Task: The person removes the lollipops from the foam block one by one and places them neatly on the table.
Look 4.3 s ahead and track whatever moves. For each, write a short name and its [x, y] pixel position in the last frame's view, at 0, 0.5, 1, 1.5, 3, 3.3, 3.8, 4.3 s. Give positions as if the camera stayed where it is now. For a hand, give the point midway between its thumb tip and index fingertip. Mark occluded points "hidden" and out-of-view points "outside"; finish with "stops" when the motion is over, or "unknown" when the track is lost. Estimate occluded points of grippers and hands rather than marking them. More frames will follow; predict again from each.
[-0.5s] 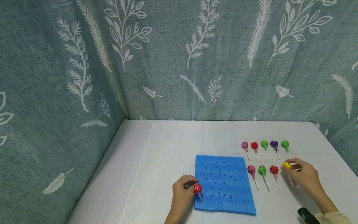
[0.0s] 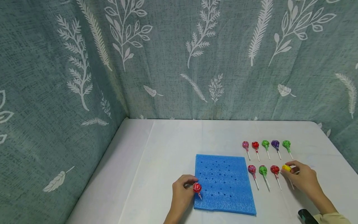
right hand: [279, 167] [280, 168] [281, 169] [280, 168] [223, 174] [216, 178] [203, 185] [195, 188]

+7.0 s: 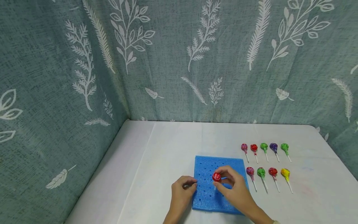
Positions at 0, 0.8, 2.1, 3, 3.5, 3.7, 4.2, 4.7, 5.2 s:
red lollipop: [216, 178] [234, 174] [258, 169] [276, 167] [284, 167] [286, 166] [292, 166] [295, 167] [298, 168]
right hand: [209, 176] [226, 173] [250, 167] [267, 164] [276, 163] [278, 163] [284, 163] [288, 163] [289, 165]

